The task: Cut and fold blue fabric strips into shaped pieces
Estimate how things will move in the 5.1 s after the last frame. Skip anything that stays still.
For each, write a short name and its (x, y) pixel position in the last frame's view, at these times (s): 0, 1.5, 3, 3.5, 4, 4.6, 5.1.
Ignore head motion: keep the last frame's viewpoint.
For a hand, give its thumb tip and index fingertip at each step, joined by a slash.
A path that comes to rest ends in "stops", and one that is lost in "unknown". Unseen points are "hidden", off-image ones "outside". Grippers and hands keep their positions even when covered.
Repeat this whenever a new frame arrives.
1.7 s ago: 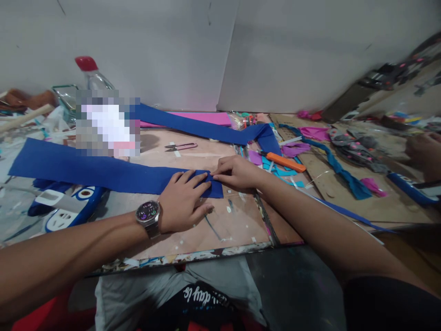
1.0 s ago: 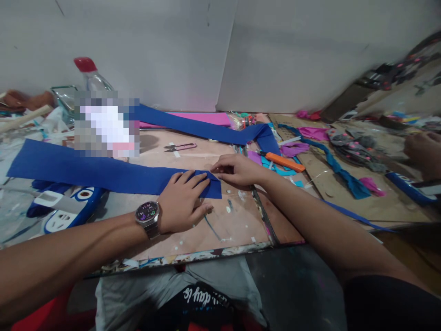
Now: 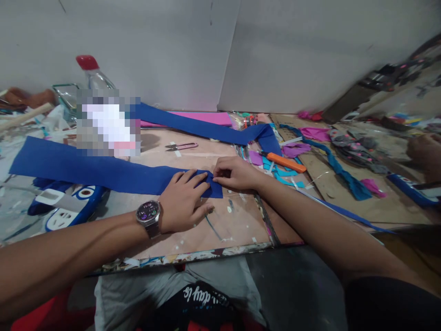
right hand: (215, 180)/(216, 179) (225, 174)/(218, 182) (222, 176)/(211, 176) (217, 179)/(212, 175) stops

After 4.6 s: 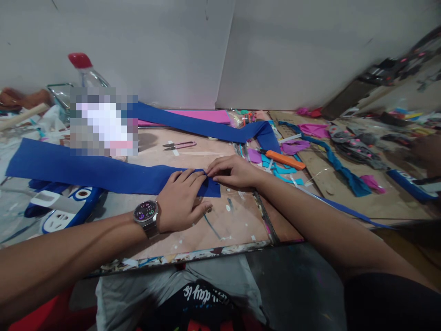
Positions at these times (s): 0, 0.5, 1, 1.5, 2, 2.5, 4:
left hand: (211, 202)/(209, 178) (212, 203)/(207, 181) (211, 202)/(206, 179) (212, 204)/(210, 186) stops

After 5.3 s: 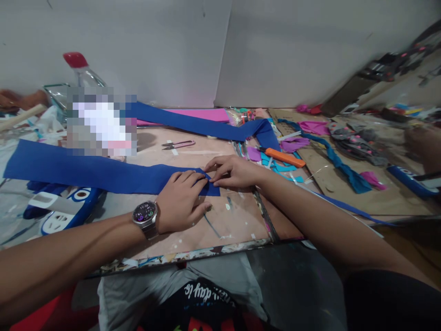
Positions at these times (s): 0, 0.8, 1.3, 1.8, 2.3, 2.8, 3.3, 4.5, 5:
left hand: (211, 203)/(210, 183) (211, 203)/(210, 184) (210, 203)/(210, 184) (210, 203)/(210, 182) (210, 202)/(209, 184) (210, 203)/(209, 185) (208, 200)/(209, 174) (204, 194)/(206, 183) (205, 193)/(208, 177)
right hand: (213, 184)/(212, 185) (214, 180)/(208, 178) (212, 181)/(207, 180) (213, 180)/(210, 181) (211, 181)/(209, 182) (210, 184)/(210, 184) (208, 192)/(210, 190) (217, 170)/(211, 172) (208, 177)/(205, 170)

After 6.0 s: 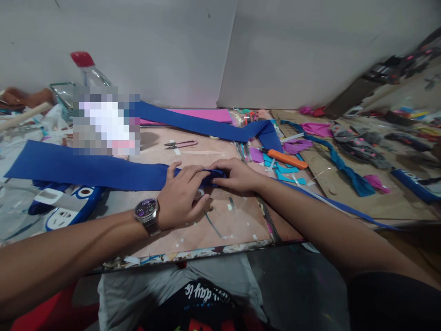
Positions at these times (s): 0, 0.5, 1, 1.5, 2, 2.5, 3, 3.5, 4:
blue fabric strip: (115, 173) (124, 178) stops
left hand: (209, 195)/(212, 175) (208, 195)/(211, 175) (207, 195)/(210, 175) (207, 194)/(210, 174) (207, 194)/(208, 174) (207, 195)/(211, 179) (208, 196)/(211, 185) (208, 198)/(209, 188) (209, 198)/(209, 190)
right hand: (212, 181)/(206, 176) (218, 174)/(210, 172) (214, 165)/(206, 165) (211, 174)/(208, 169) (213, 169)/(209, 169) (213, 167)/(210, 167) (212, 171)/(207, 172) (211, 175)/(206, 176) (210, 177)/(206, 178)

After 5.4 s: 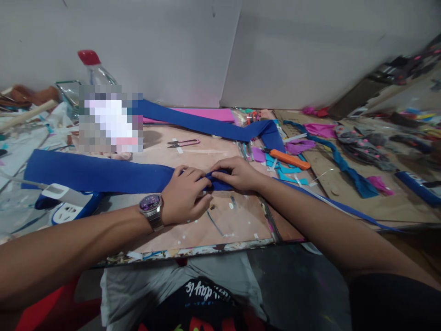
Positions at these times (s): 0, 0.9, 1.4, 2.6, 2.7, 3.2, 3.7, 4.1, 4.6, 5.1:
left hand: (210, 196)/(211, 189) (209, 184)/(206, 185) (207, 183)/(205, 186) (206, 184)/(205, 186) (206, 184)/(205, 186) (203, 177)/(205, 181) (205, 181)/(205, 185) stops
right hand: (213, 174)/(208, 176) (207, 186)/(209, 186) (209, 185)/(208, 186) (210, 191)/(210, 188) (210, 188)/(210, 187) (211, 184)/(212, 184) (212, 186)/(210, 184) (212, 186)/(211, 187) (211, 185)/(208, 185) (210, 188)/(205, 184)

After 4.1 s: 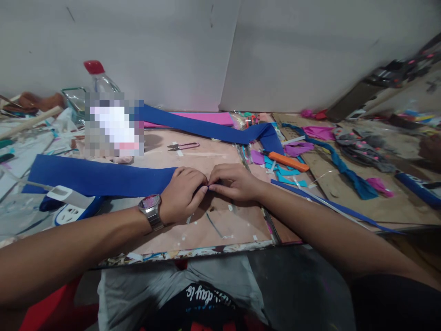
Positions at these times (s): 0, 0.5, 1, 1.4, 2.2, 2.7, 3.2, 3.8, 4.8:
right hand: (210, 188)/(210, 189) (210, 187)/(207, 187) (209, 190)/(204, 186) (209, 187)/(206, 185) (209, 187)/(204, 185) (208, 190)/(204, 179) (208, 186)/(205, 180) (210, 185)/(209, 184) (209, 191)/(208, 185)

